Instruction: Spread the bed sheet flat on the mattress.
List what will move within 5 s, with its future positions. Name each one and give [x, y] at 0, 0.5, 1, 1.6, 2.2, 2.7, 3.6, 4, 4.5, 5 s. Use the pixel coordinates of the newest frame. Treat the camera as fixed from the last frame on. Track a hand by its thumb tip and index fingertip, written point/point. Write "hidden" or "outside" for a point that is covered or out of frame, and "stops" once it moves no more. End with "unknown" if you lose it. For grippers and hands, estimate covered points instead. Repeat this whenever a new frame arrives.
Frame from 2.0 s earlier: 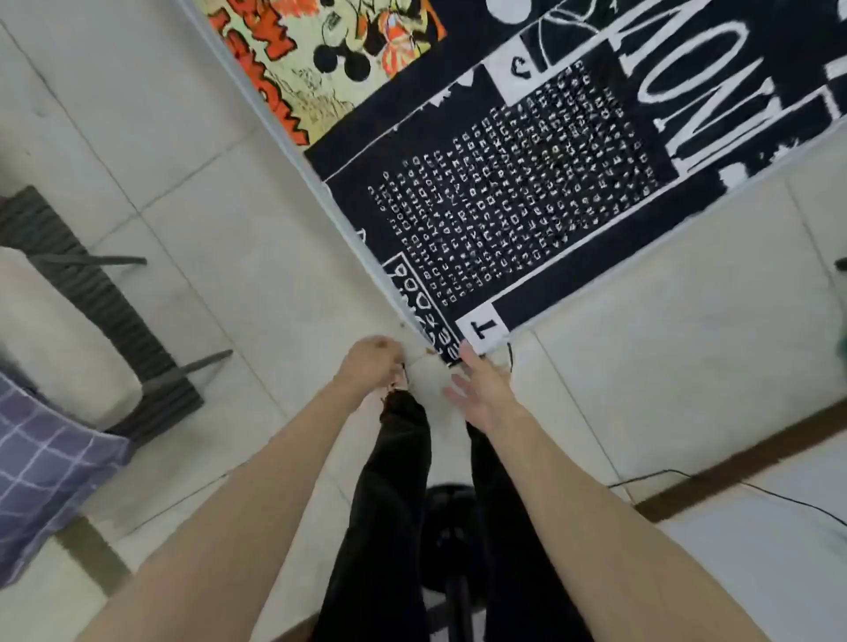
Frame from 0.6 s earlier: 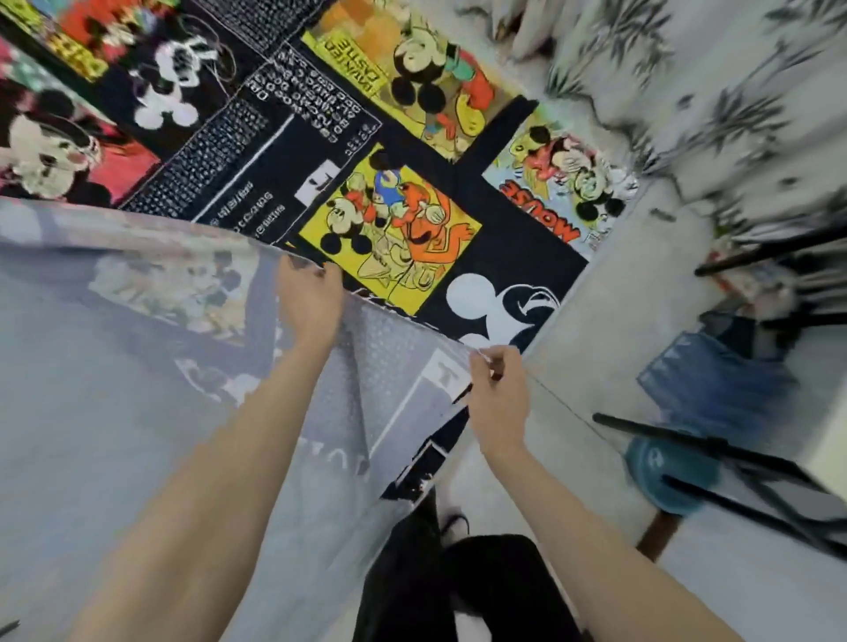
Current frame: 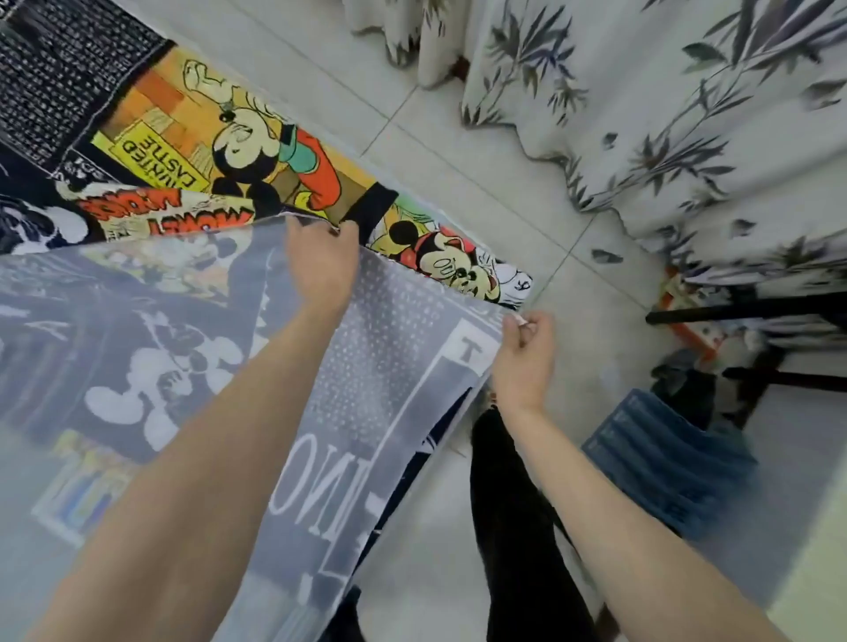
Mickey Mouse print bed sheet: [238, 311] [307, 317] [317, 323] [329, 334] [313, 357] [292, 354] [175, 347] stops
left hand: [343, 223]/[340, 245] [416, 229]/[410, 239] [425, 227]/[423, 235] [500, 336]/[473, 328] [495, 336]/[490, 342] [491, 365]/[485, 357] [452, 258]/[453, 276] [479, 161]/[489, 153] outside outside
right hand: [507, 319]/[511, 323] [521, 288]/[528, 297] [521, 289]/[523, 295] [516, 288]/[519, 292] [516, 292]/[531, 295] [518, 289]/[524, 292] [642, 120]/[655, 131] outside outside outside

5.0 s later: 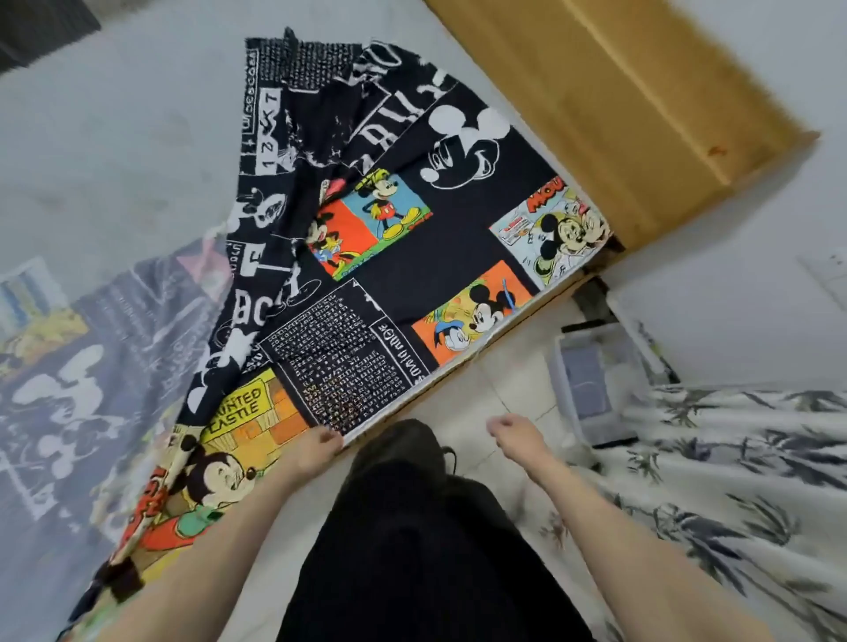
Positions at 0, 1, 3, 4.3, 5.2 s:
Mickey Mouse print bed sheet: [285, 291] [361, 183] [405, 197] [478, 196] [515, 190]
left hand: [341, 443]/[339, 455] [389, 163]/[377, 159] [542, 250]/[536, 248] [561, 235]/[557, 228] [587, 217]/[579, 219]
right hand: [490, 429]/[488, 443] [416, 150]/[421, 144] [533, 113]/[524, 137] [577, 252]/[574, 259] [609, 237]/[604, 240]

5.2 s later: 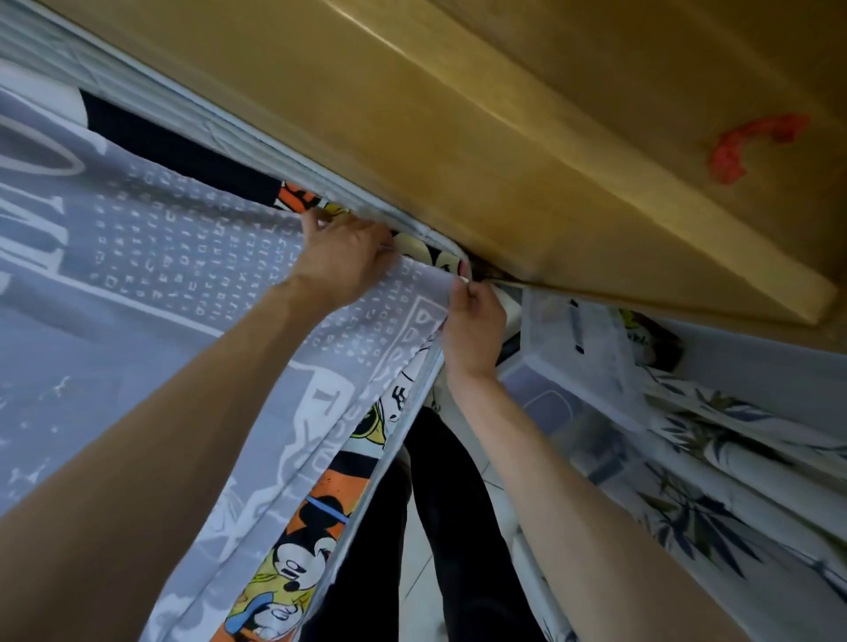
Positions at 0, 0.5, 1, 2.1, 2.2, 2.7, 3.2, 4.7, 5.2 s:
Mickey Mouse print bed sheet: [152, 324] [176, 326] [182, 328] [203, 382] [198, 392] [214, 427] [241, 451] [230, 529] [235, 559]
left hand: [393, 242]/[383, 244] [394, 230]/[385, 239] [396, 230]/[387, 235] [400, 354]/[381, 362] [385, 364]/[371, 376] [383, 413]/[370, 422] [385, 429]/[383, 432] [239, 589]/[257, 585] [293, 623]/[300, 629]
right hand: [460, 277]/[450, 301] [471, 263]/[462, 279] [465, 263]/[464, 269] [464, 263]/[466, 263] [465, 265]/[464, 266] [462, 266]/[462, 272] [452, 263]/[453, 275] [384, 441]/[389, 451] [381, 455]/[385, 459]

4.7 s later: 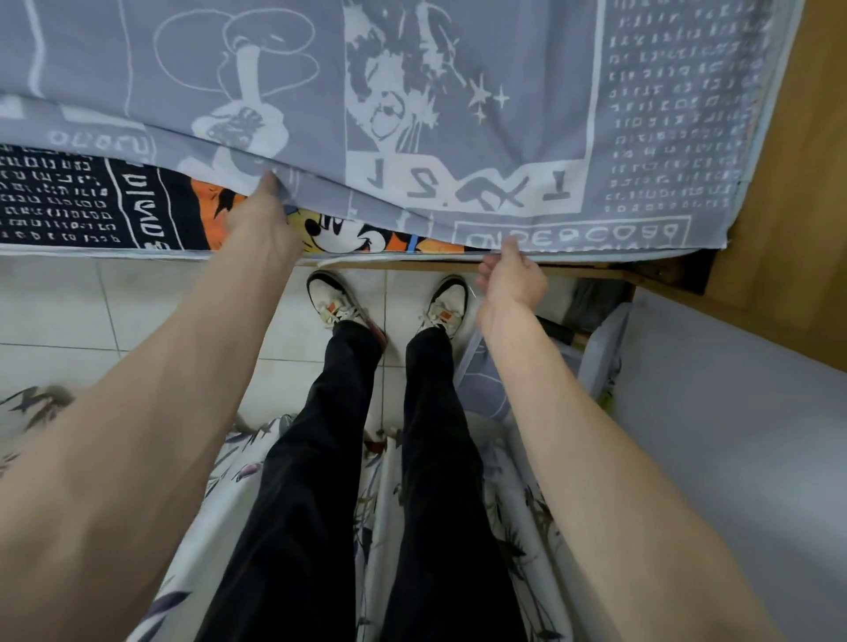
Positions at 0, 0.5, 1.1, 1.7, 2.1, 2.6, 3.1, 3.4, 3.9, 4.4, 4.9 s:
Mickey Mouse print bed sheet: [357, 119] [320, 142] [271, 153] [214, 158] [158, 158] [124, 133] [147, 144] [151, 144] [149, 155] [96, 138] outside
left hand: [288, 163]/[291, 183] [274, 241]/[275, 251] [270, 245]/[268, 252] [200, 227]/[204, 245] [143, 196]/[145, 218] [147, 217]/[145, 251] [157, 233]/[148, 242] [158, 245]/[138, 255] [164, 252]/[145, 258] [147, 243]/[136, 249] outside
right hand: [510, 243]/[498, 254] [495, 247]/[487, 254] [427, 250]/[422, 259] [348, 245]/[350, 257] [265, 243]/[273, 253] [266, 245]/[277, 250] [272, 253]/[274, 250] [267, 263]/[277, 251] [265, 254]/[283, 251] [223, 235]/[231, 240] [174, 233]/[186, 240]

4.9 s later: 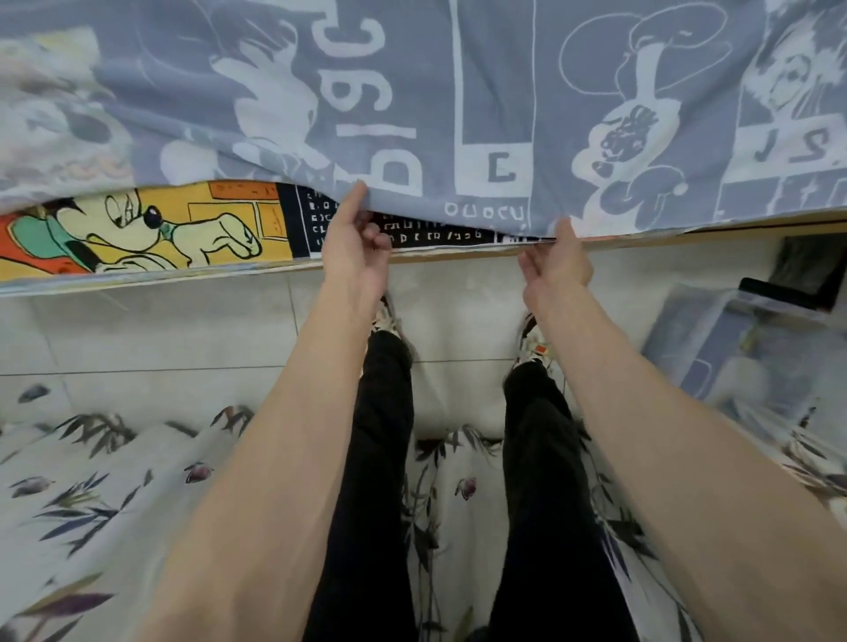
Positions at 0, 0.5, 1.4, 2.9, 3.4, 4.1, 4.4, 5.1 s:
Mickey Mouse print bed sheet: [423, 119] [379, 128] [368, 132] [101, 156] [72, 162] [5, 160] outside outside
left hand: [369, 192]/[370, 198] [378, 211]/[374, 213] [324, 221]/[337, 228] [57, 232]/[67, 242] [39, 253]/[40, 271] outside outside outside
right hand: [553, 221]/[545, 229] [484, 219]/[479, 226] [425, 232]/[425, 239] [252, 249]/[256, 254] [212, 251]/[201, 261] [125, 254]/[140, 261] [79, 249]/[104, 256] [19, 267]/[33, 268]

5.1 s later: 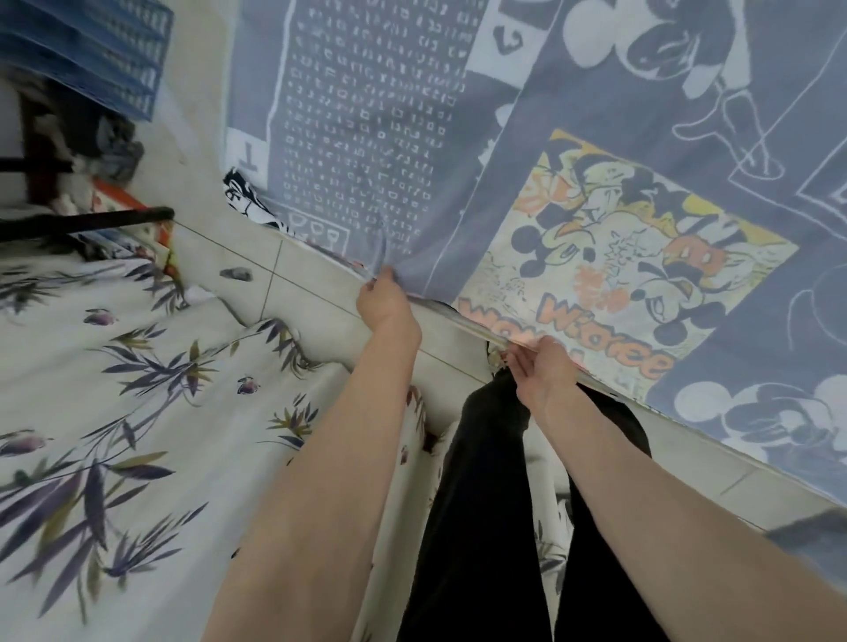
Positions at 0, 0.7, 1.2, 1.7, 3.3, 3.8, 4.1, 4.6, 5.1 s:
Mickey Mouse print bed sheet: [569, 185] [447, 129] [448, 102] [559, 17] outside outside outside outside outside
left hand: [394, 267]/[397, 273] [247, 195]/[239, 198] [227, 181]/[212, 185] [225, 178]/[224, 173] outside unknown
right hand: [536, 339]/[524, 330] [446, 287]/[435, 296] [390, 265]/[388, 265] [243, 160]/[217, 144] [189, 121]/[204, 123] unknown

